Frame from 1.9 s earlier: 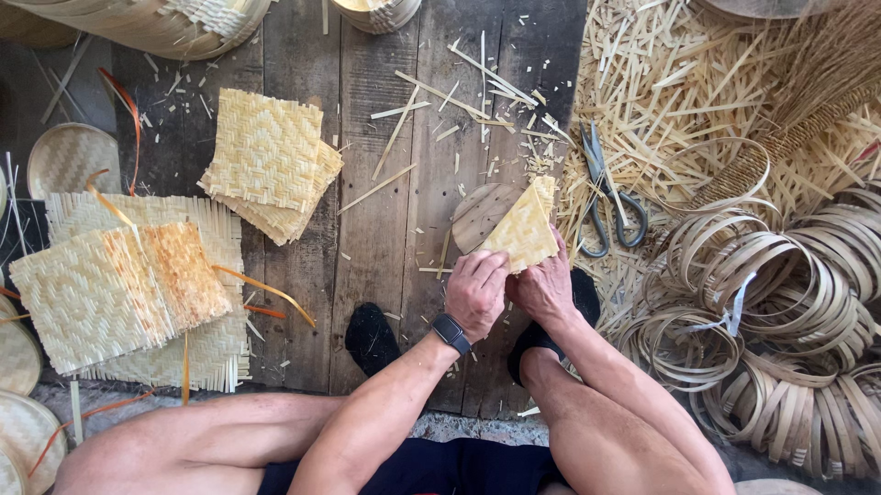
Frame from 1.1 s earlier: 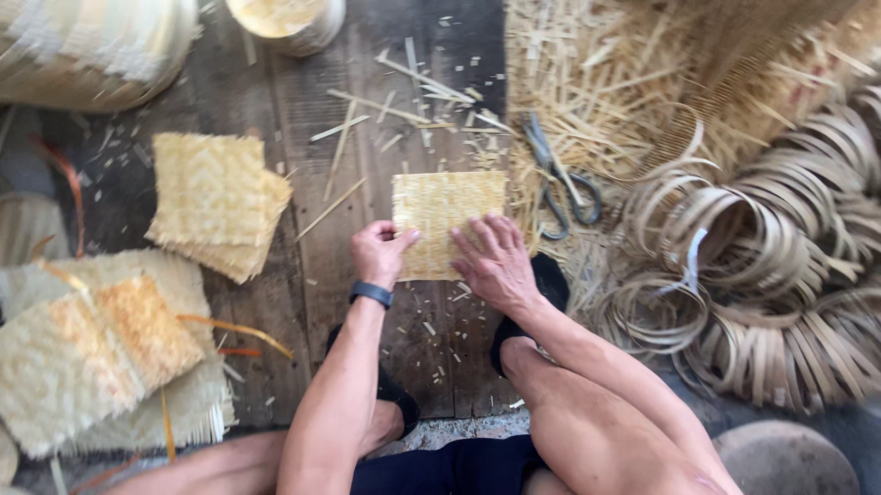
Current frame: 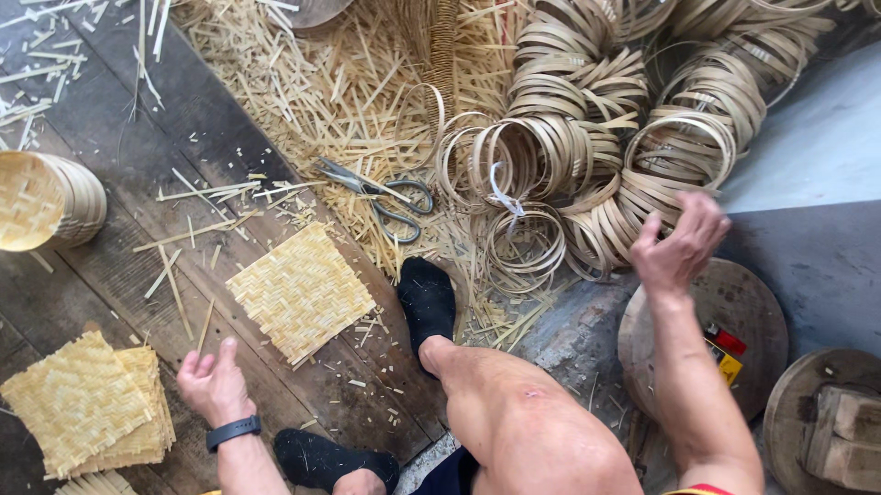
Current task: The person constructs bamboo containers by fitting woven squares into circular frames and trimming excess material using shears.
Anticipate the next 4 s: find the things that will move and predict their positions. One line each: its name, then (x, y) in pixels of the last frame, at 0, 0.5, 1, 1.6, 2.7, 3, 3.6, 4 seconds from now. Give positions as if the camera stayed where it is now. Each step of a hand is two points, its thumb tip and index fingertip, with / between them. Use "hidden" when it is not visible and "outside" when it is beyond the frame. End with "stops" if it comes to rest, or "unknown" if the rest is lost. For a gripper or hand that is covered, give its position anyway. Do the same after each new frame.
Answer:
bamboo ring: hidden hidden hidden (475, 67) (490, 63) (480, 58) (408, 302) (353, 393)
small bunch of bamboo rings: (681, 151) (673, 150) (600, 100) (622, 103) stops
left hand: (232, 341)/(193, 351) (225, 347)/(194, 354) (214, 347)/(186, 353) (264, 310)/(254, 305) (362, 227)/(357, 218) (340, 229)/(333, 221) (332, 317)/(336, 292) (201, 319)/(279, 371)
right hand: (658, 218)/(678, 204) (667, 193)/(678, 182) (547, 185)/(550, 183) (550, 197)/(568, 106) (494, 112)/(503, 96) (495, 77)/(492, 76) (367, 276)/(353, 254) (290, 398)/(249, 397)

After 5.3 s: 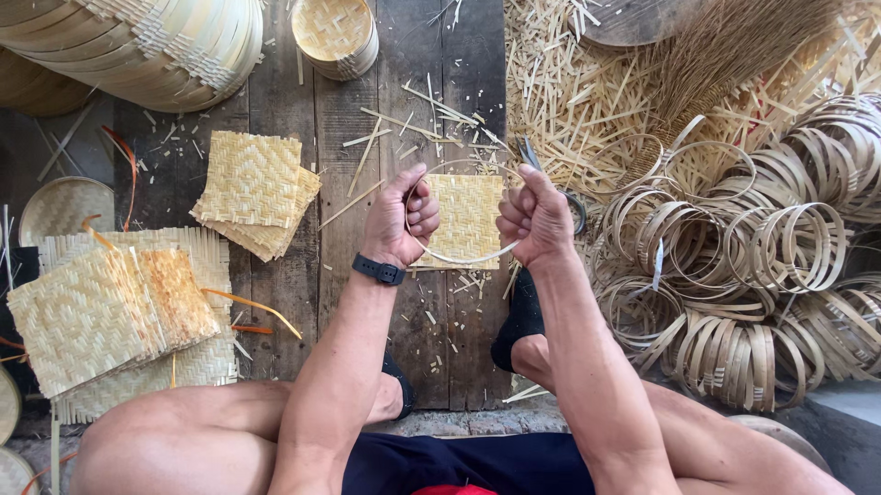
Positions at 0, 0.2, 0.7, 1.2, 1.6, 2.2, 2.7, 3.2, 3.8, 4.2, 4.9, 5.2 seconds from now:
left hand: (416, 166)/(416, 190) (411, 168)/(413, 193) (425, 179)/(423, 202) (417, 184)/(427, 194) (417, 210)/(412, 205) (417, 215)/(410, 208) (415, 218)/(407, 211) (415, 215)/(406, 209) (436, 187)/(433, 174) (463, 176)/(463, 169) (462, 169)/(455, 177) (463, 172)/(455, 179)
right hand: (527, 163)/(538, 203) (528, 166)/(524, 197) (517, 173)/(531, 209) (514, 173)/(500, 187) (487, 210)/(492, 200) (491, 213)/(495, 205) (488, 215)/(495, 207) (488, 213)/(494, 205) (464, 228)/(459, 252) (451, 245)/(451, 262) (482, 201)/(487, 207) (483, 192)/(485, 207)

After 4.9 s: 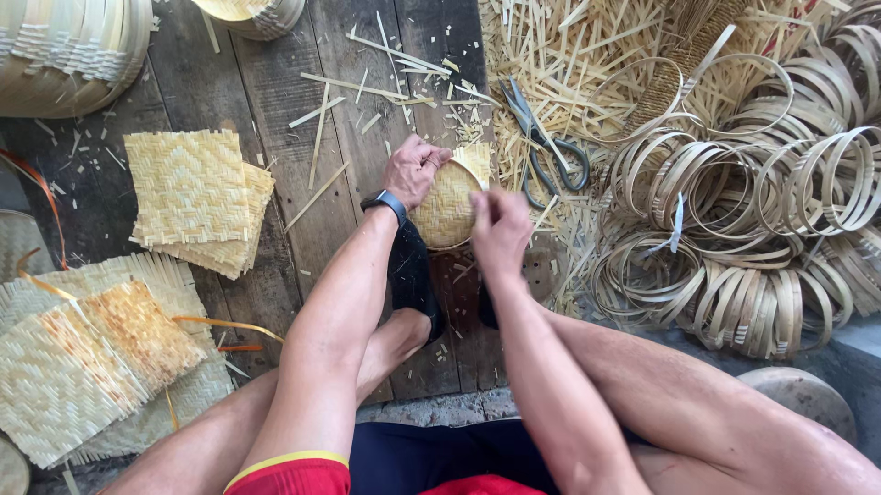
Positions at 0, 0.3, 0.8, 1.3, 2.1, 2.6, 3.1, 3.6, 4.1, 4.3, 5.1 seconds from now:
woven bamboo square: (449, 201) (449, 205) (445, 216) (437, 218) (440, 214) (446, 196) (451, 175) (460, 182) (465, 182) (469, 185) (467, 190)
bamboo ring: (443, 203) (446, 205) (443, 211) (436, 212) (446, 221) (451, 203) (454, 183) (463, 189) (468, 187) stops
round wooden mold: hidden hidden hidden hidden (450, 210) (453, 200) (457, 184) (467, 189) (472, 188) stops
metal shears: (541, 140) (541, 140) (541, 140) (541, 140) (541, 140) (541, 165) (558, 197) (535, 191) (545, 184) (521, 175) (535, 173)
left hand: (450, 153)/(442, 160) (451, 155)/(443, 161) (424, 152)/(403, 139) (401, 186)/(402, 201) (437, 244)/(445, 241) (479, 217)/(464, 172) (472, 217)/(455, 166) (489, 210)/(464, 162) (480, 220)/(476, 168) (475, 224)/(487, 172) (494, 223)/(496, 193)
right hand: (478, 197)/(485, 200) (477, 177)/(481, 191) (430, 143)/(438, 149) (408, 165)/(428, 164) (615, 205)/(618, 204) (544, 211)/(564, 186) (547, 211)/(568, 219) (555, 209)/(571, 195) (560, 190)/(583, 180) (548, 193)/(571, 173) (551, 188)/(577, 168)

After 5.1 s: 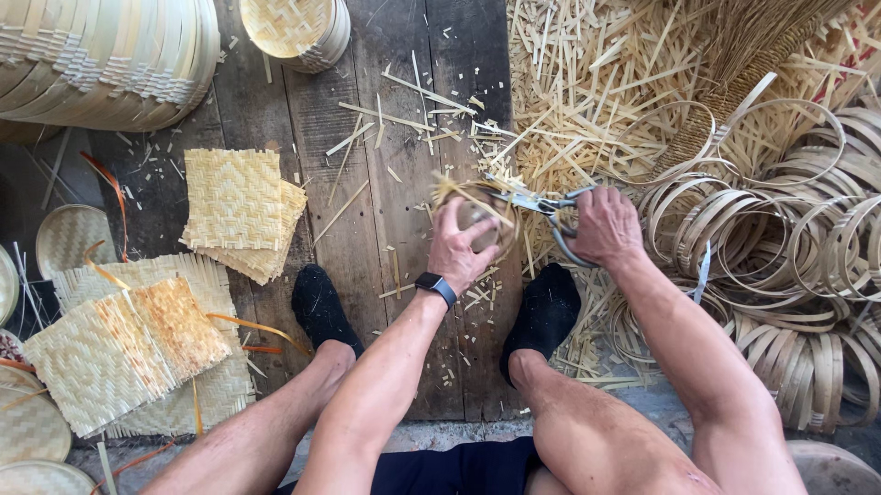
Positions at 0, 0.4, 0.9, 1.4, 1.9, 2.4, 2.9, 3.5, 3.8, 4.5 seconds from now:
woven bamboo square: (472, 221) (473, 222) (470, 223) (472, 229) (466, 228) (465, 229) (466, 230) (467, 233) (468, 235) (481, 238)
round wooden mold: (476, 226) (475, 229) (473, 227) (476, 229) (470, 231) (466, 231) (467, 234) (470, 237) (472, 240) (483, 263)
metal shears: (548, 208) (549, 213) (556, 213) (548, 212) (547, 213) (548, 209) (539, 217) (542, 212) (538, 215) (556, 178)
left hand: (496, 255)/(499, 226) (497, 249)/(476, 222) (492, 250)/(470, 209) (492, 251)/(477, 208) (488, 254)/(461, 208) (488, 254)/(471, 211) (483, 259)/(468, 210) (482, 262)/(478, 217) (476, 265)/(484, 221) (473, 252)/(476, 231)
right hand: (562, 224)/(592, 205) (572, 222)/(595, 209) (573, 219)/(595, 209) (571, 220)/(591, 212) (576, 226)/(589, 212) (569, 223)/(593, 222) (567, 225)/(582, 213) (560, 230)/(586, 206) (563, 224)/(585, 216) (505, 246)/(506, 231)

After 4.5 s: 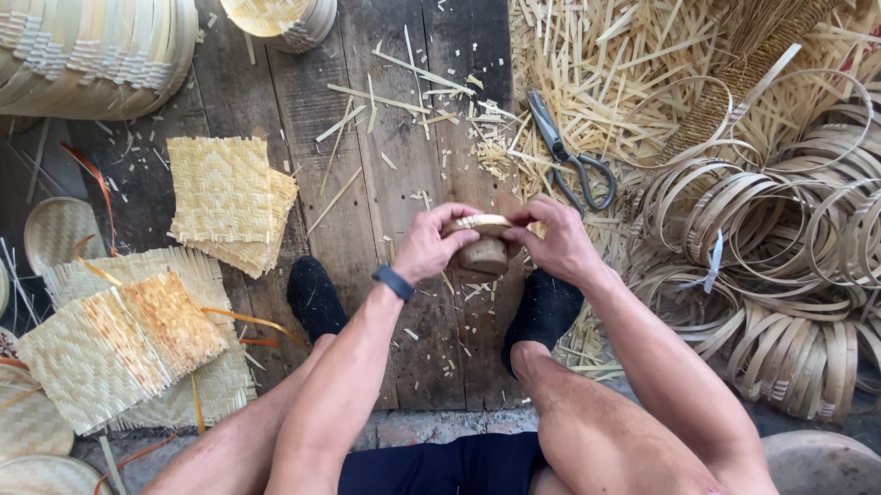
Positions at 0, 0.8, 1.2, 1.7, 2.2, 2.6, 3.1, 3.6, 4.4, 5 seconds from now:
woven bamboo square: (480, 224) (457, 245) hidden hidden hidden (460, 226) (419, 239) (400, 217) outside outside
bamboo ring: (480, 221) (455, 242) (463, 240) (460, 239) (457, 236) (463, 236) (418, 239) (398, 217) outside outside
round wooden mold: (482, 250) (462, 267) (465, 238) (462, 237) (460, 235) (465, 248) (536, 217) (513, 256) (486, 252) (488, 246)
left hand: (472, 239)/(475, 216) (451, 253)/(456, 235) (426, 236)/(432, 232) (429, 246)/(439, 244) (442, 258)/(449, 253) (436, 234)/(452, 230) (367, 212)/(400, 212) (364, 189)/(355, 184) (282, 41)/(291, 23) (274, 37)/(276, 4)
right hand: (505, 233)/(506, 217) (485, 251)/(490, 243) (506, 238)/(508, 235) (503, 244)/(507, 243) (491, 246)/(501, 243) (448, 276)/(487, 220) (556, 221)/(544, 208) (512, 267)/(532, 231) (489, 278)/(515, 229) (490, 276)/(516, 225)

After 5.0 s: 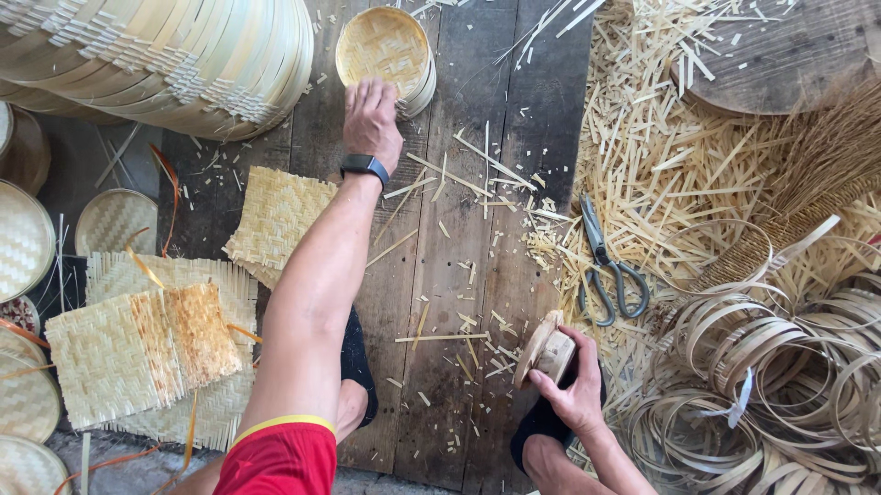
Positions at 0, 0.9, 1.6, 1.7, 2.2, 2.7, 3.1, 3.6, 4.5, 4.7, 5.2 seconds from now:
woven bamboo square: (383, 51) (385, 72) stops
bamboo ring: (383, 51) (385, 72) stops
round wooden mold: (546, 352) (471, 317) (471, 317) (471, 317) (471, 317) (471, 317) (471, 317) hidden hidden hidden hidden
woven bamboo square: (279, 220) (278, 227) (276, 223) (267, 226) (485, 317) (489, 312) (509, 314) (484, 314) (497, 316) (507, 325) (507, 325)
bamboo ring: (720, 258) (720, 258) (720, 258) (720, 258) (720, 258) (720, 258) (720, 258) (720, 258) (720, 258) (751, 263) (616, 352)
left hand: (380, 110)/(390, 84) (347, 257)/(312, 226) (278, 252)/(261, 261) (267, 248)/(253, 252) (455, 314)/(449, 302) (454, 307)/(447, 296) (469, 328)/(467, 334) (460, 318)/(447, 312) (454, 311)/(435, 292) (453, 297)/(411, 276) (584, 352)/(595, 339)
right hand: (534, 375)/(565, 328) (539, 332)/(528, 327) (531, 339)/(523, 336) (535, 336)/(526, 332) (532, 322)/(539, 312) (523, 318)/(541, 308) (497, 349)/(496, 319) (495, 348)/(489, 317) (681, 305)/(704, 286) (727, 312)/(718, 316) (596, 421)/(623, 402)

